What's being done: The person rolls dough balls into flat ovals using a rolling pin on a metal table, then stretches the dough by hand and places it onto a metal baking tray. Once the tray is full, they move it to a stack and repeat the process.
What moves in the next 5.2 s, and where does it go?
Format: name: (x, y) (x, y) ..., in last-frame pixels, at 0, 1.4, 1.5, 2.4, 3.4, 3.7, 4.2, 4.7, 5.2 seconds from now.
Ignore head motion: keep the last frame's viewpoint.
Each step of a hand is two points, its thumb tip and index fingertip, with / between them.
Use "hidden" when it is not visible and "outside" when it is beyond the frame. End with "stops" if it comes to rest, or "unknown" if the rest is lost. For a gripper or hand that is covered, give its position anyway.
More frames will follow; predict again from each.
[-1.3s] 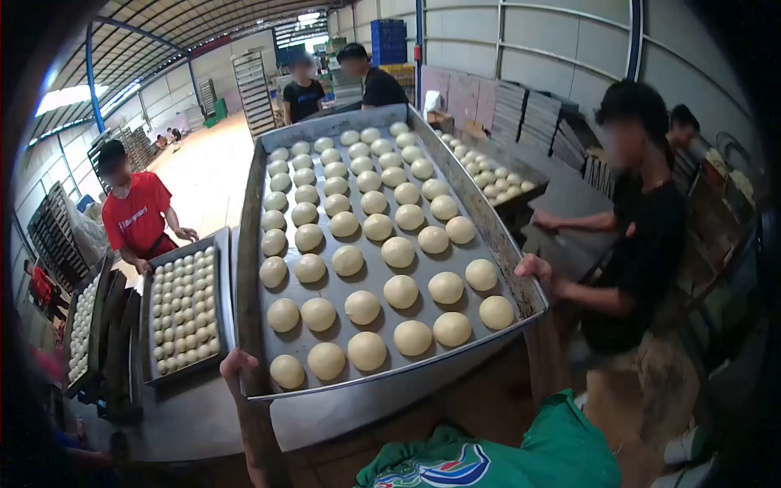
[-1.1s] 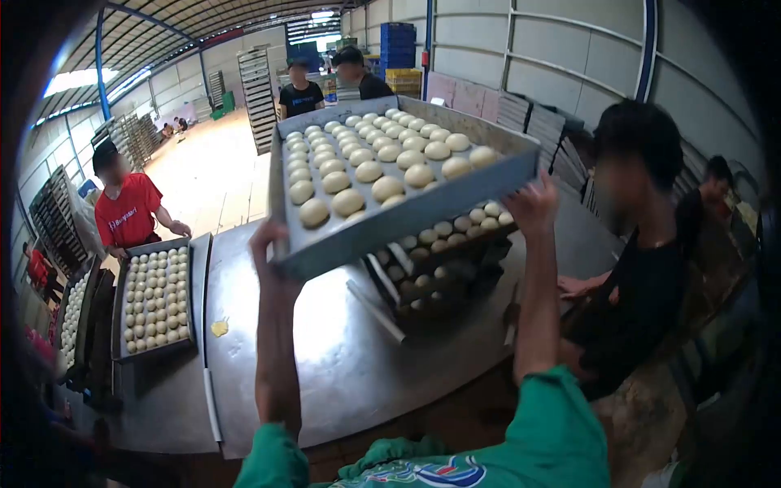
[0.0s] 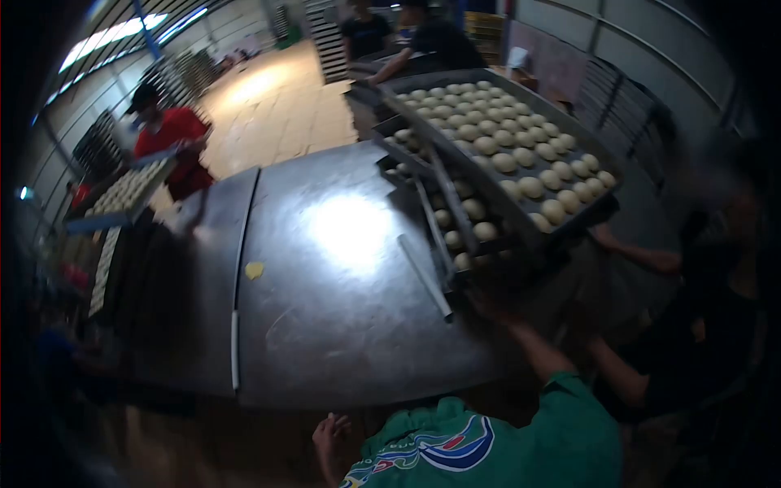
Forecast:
white rolling pin: (234, 350) (234, 350) (234, 350) (234, 350) (234, 350) (250, 354) (336, 373) (372, 339) (363, 354)
left hand: (336, 411)/(338, 413) (270, 363)/(264, 348) (271, 363)/(264, 349) (285, 374)/(279, 358) (290, 380)/(288, 370) (292, 380)/(291, 369) (321, 392)/(312, 384) (366, 361)/(355, 354) (365, 365)/(352, 358)
right hand: (468, 291)/(471, 277) (301, 272)/(323, 257) (280, 291)/(298, 272) (397, 367)/(428, 342) (396, 330)/(415, 308) (342, 373)/(383, 353) (483, 170)/(454, 141) (555, 166)/(537, 140) (556, 158)/(552, 145)

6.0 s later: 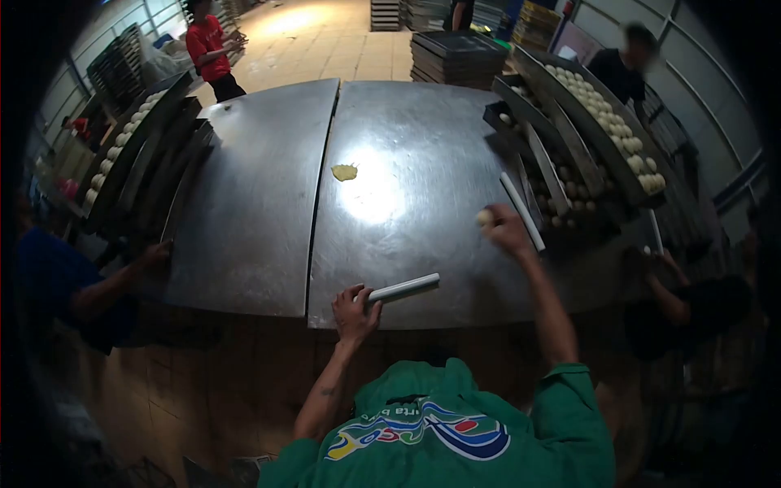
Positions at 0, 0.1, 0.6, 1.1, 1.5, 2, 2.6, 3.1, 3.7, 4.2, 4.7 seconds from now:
white rolling pin: (399, 289) (400, 288) (407, 280) (398, 270) (398, 270) (391, 299) (370, 242) (374, 234) (377, 227) (377, 232) (397, 275)
piece of pale dough: (484, 218) (455, 255) (436, 235) (371, 233) (371, 244) (371, 254) (373, 247) (374, 231) (378, 233) stops
left hand: (378, 304)/(369, 290) (380, 303)/(371, 287) (385, 291)/(378, 276) (368, 253)/(359, 255) (365, 252)/(347, 247) (378, 311)/(369, 295) (340, 230)/(329, 218) (346, 228)/(337, 212) (343, 221)/(335, 206) (349, 220)/(338, 205) (364, 292)/(363, 279)
right hand: (486, 226)/(486, 212) (459, 257)/(459, 239) (436, 250)/(440, 240) (381, 245)/(387, 214) (376, 252)/(394, 206) (412, 302)/(407, 281) (396, 223)/(403, 209) (399, 214)/(411, 199) (406, 210)/(412, 198) (400, 204)/(415, 190) (421, 274)/(428, 265)

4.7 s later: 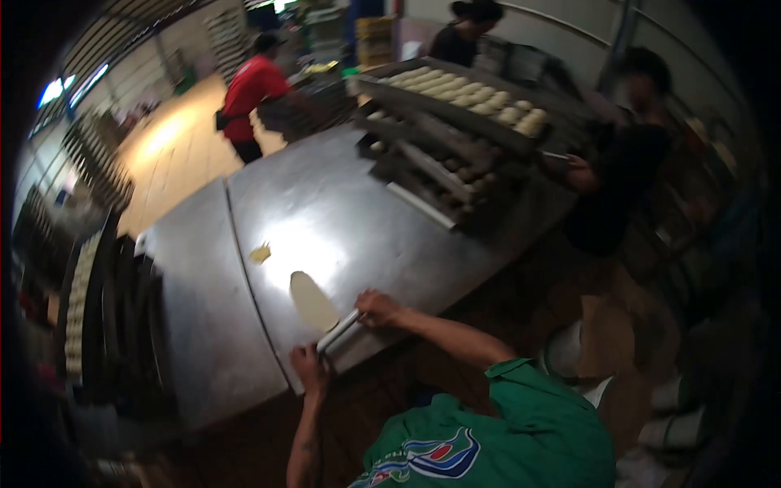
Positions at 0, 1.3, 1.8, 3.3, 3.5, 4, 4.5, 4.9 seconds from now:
white rolling pin: (340, 329) (397, 261) (388, 284) (403, 270) (403, 265) (406, 269) (396, 281) (405, 270)
piece of pale dough: hidden hidden (504, 55) hidden (382, 249) (385, 253) (382, 250) (380, 256)
left hand: (322, 357)/(315, 347) (399, 284)/(387, 286) (386, 313)/(376, 306) (397, 288)/(390, 276) (398, 279)/(388, 271) (396, 289)/(386, 280) (395, 292)/(386, 285) (397, 285)/(387, 276)
right hand: (362, 319)/(363, 308) (488, 108)/(481, 104) (507, 55)/(498, 52) (386, 251)/(378, 242) (384, 253)/(373, 236) (389, 233)/(386, 224) (381, 256)/(382, 248) (382, 257)/(374, 244)

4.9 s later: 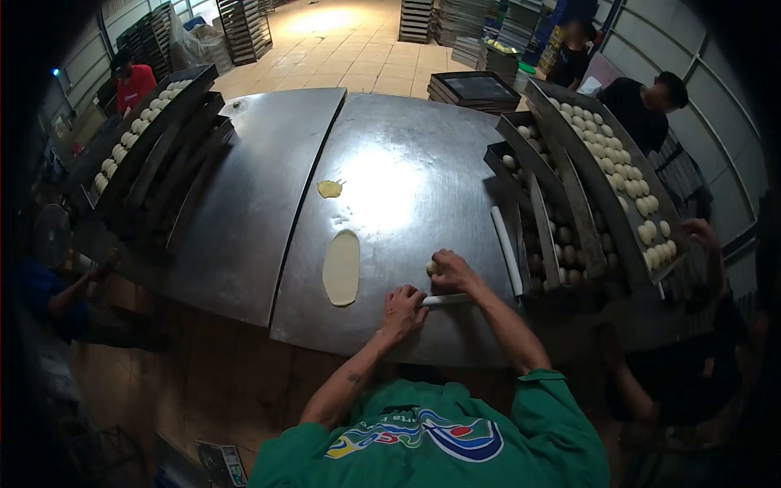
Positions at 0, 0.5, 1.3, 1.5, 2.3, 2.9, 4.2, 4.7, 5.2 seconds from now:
white rolling pin: (444, 300) (448, 288) (433, 266) (438, 240) (439, 281) (435, 255) (506, 288) (504, 292) (511, 288)
left hand: (426, 309)/(423, 295) (433, 263)/(414, 262) (409, 251)/(400, 235) (411, 204)/(404, 190) (407, 290)/(404, 272) (416, 210)/(413, 198) (479, 137)/(466, 114) (562, 287)/(559, 298) (577, 458)/(585, 461)
right hand: (434, 272)/(437, 254) (440, 268)/(463, 232) (458, 251)/(462, 238) (463, 213)/(471, 203) (464, 286)/(473, 271) (466, 223)/(480, 214) (511, 322)/(522, 315) stops

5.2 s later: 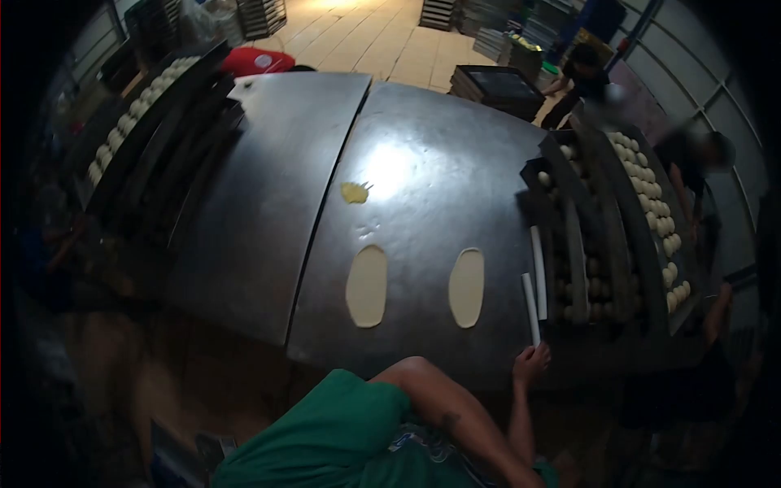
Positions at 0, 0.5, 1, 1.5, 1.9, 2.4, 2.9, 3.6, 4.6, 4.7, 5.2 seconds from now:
right hand: (532, 348)/(543, 342) (531, 349)/(541, 343) (532, 350)/(541, 344) (528, 344)/(540, 335) (420, 271)/(425, 252) (404, 227)/(420, 211) (407, 373)/(433, 354) (417, 359)/(433, 347) (423, 337)/(423, 334) (424, 335)/(425, 333) (433, 328)/(435, 327)

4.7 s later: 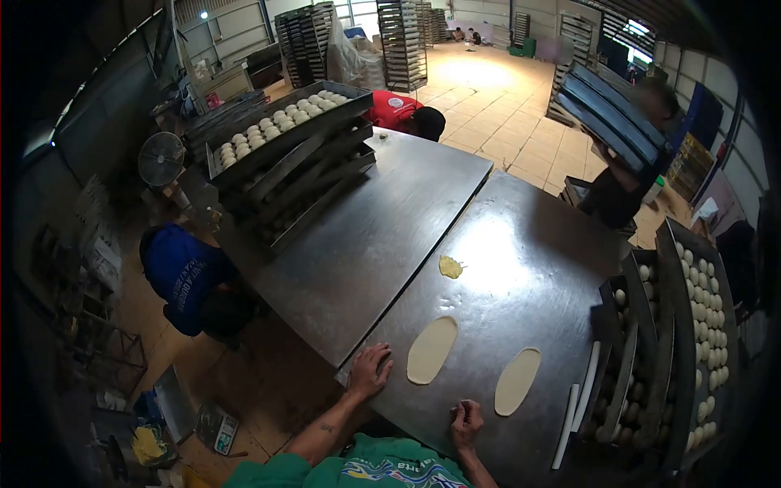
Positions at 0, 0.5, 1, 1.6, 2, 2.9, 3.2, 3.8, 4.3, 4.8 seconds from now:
stack of empty dark baking trays: (613, 116) (613, 116) (613, 116) (441, 153) (432, 159) (353, 205) (340, 223) (359, 223) (385, 214) (385, 214)
left hand: (391, 365)/(388, 353) (391, 371)/(387, 356) (394, 253)/(388, 248) (406, 184)/(408, 194) (375, 199)/(374, 203) (304, 266)/(301, 268) (284, 285)/(289, 288) (318, 313)/(337, 305) (412, 345)/(403, 328) (442, 326)/(440, 319)
right hand: (461, 407)/(462, 405) (471, 403)/(473, 402) (470, 408)/(472, 404) (468, 408)/(471, 406) (457, 290)/(466, 287) (389, 275)/(405, 270) (365, 297)/(392, 286) (477, 361)/(481, 362) (460, 341)/(469, 331) (447, 329)/(450, 319)

